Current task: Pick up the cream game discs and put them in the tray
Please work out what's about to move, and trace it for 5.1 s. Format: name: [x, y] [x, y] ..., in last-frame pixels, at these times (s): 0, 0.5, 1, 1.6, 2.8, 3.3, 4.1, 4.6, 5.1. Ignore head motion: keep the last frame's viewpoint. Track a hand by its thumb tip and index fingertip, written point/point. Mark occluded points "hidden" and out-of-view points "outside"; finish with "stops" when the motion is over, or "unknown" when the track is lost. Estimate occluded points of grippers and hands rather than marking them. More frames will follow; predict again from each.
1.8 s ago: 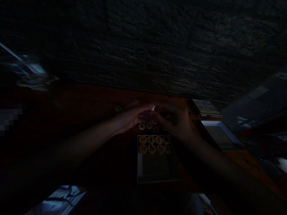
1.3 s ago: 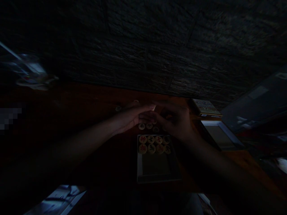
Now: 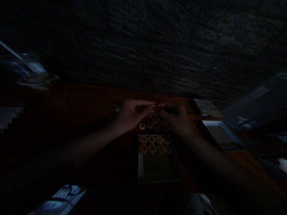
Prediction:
cream game disc with dark character: [154, 107] [155, 107] [155, 107] [155, 107] [153, 106] [154, 108] [153, 106] [154, 106] [159, 104]
left hand: [156, 107]/[158, 104] [158, 109]/[158, 102] [156, 105]/[157, 102] [158, 109]/[159, 105] [157, 110]/[158, 103] [156, 109]/[159, 103] [152, 103]/[152, 99] [153, 107]/[151, 99] [150, 101]/[153, 103]
right hand: [152, 108]/[153, 111] [155, 105]/[153, 109] [154, 106]/[153, 108] [153, 106]/[154, 112] [153, 105]/[151, 108] [153, 107]/[153, 110] [152, 111]/[153, 103] [154, 112]/[152, 102] [159, 109]/[158, 102]

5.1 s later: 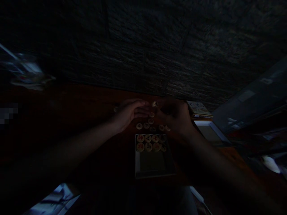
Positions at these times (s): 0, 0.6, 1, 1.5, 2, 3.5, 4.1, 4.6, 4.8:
cream game disc with dark character: [155, 105] [164, 147] stops
left hand: [146, 102]/[149, 105] [155, 112]/[156, 116] [153, 112]/[154, 115] [146, 101]/[147, 104] [124, 88]/[126, 91] [127, 97]/[128, 99] [127, 98]/[129, 100] [125, 97]/[127, 99] [130, 102]/[132, 100]
right hand: [154, 110]/[154, 103] [174, 152]/[165, 146] [172, 151]/[162, 149] [174, 144]/[169, 140] [159, 105]/[156, 104] [160, 108]/[156, 107] [158, 111]/[155, 111] [161, 111]/[159, 112] [160, 111]/[158, 113]

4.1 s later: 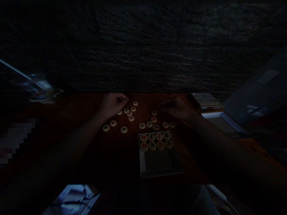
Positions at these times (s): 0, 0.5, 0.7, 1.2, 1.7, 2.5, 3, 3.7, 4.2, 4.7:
cream game disc with red character: [135, 103] [135, 103] [135, 103] [131, 105] [127, 97] [147, 109] stops
left hand: [127, 100]/[129, 101] [126, 99]/[128, 100] [132, 103]/[133, 101] [132, 104]/[134, 105] [128, 98]/[131, 95] [149, 111]/[146, 108] [149, 110]/[147, 109] [149, 108]/[150, 107] stops
right hand: [161, 108]/[157, 108] [164, 108]/[161, 109] [163, 108]/[161, 110] [161, 109]/[159, 111] [162, 109]/[159, 110] [147, 109]/[148, 111] [146, 110]/[147, 109] [144, 112]/[147, 111] [146, 107]/[148, 111] [146, 107]/[148, 111]

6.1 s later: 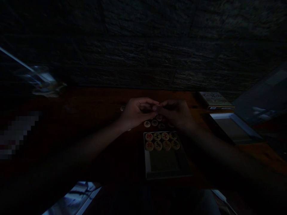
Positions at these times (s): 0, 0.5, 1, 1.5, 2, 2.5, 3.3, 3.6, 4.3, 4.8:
left hand: [159, 115]/[159, 105] [157, 104]/[157, 100] [159, 110]/[158, 103] [156, 102]/[156, 101] [156, 103]/[155, 103] [156, 104]/[154, 103] [158, 105]/[157, 111] [156, 103]/[157, 109] [158, 105]/[157, 110] [157, 104]/[157, 109]
right hand: [153, 108]/[156, 111] [153, 104]/[154, 105] [154, 104]/[155, 109] [154, 104]/[155, 105] [154, 110]/[153, 103] stops

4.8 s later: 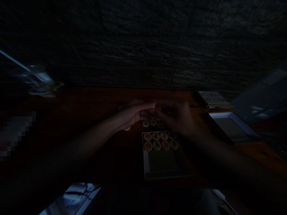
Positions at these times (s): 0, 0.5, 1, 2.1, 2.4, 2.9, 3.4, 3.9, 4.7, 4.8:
left hand: [156, 104]/[156, 109] [157, 104]/[156, 110] [156, 104]/[156, 110] [157, 105]/[156, 110] [156, 105]/[158, 106] [152, 101]/[156, 98] [156, 103]/[157, 97] [158, 109]/[156, 100] [158, 109]/[156, 99] [159, 112]/[158, 100]
right hand: [153, 111]/[151, 101] [154, 111]/[150, 101] [153, 111]/[151, 101] [152, 112]/[151, 101] [154, 109]/[153, 102] [157, 106]/[153, 99] [153, 109]/[154, 101] [154, 103]/[156, 103] [153, 106]/[155, 105] [153, 106]/[156, 107]

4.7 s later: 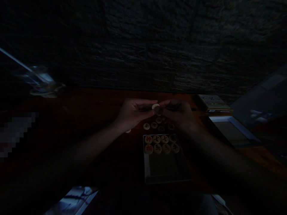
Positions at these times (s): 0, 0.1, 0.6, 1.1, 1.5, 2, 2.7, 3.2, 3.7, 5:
cream game disc with red character: [156, 107] [157, 107] [157, 105] [158, 104] [161, 105] [158, 105] [156, 105] [157, 142] hidden [152, 157]
left hand: [159, 112]/[158, 102] [160, 115]/[160, 103] [156, 104]/[157, 100] [154, 102]/[154, 102] [161, 111]/[160, 100] [157, 110]/[158, 98] [157, 106]/[156, 103] [157, 111]/[159, 117] [160, 118]/[160, 122] [107, 66]/[111, 66]
right hand: [155, 109]/[156, 107] [154, 109]/[157, 110] [155, 109]/[156, 103] [155, 110]/[157, 101] [159, 106]/[158, 103] [159, 105]/[156, 104] [157, 113]/[154, 104] [169, 152]/[156, 145] [163, 169]/[152, 176] [165, 105]/[164, 106]

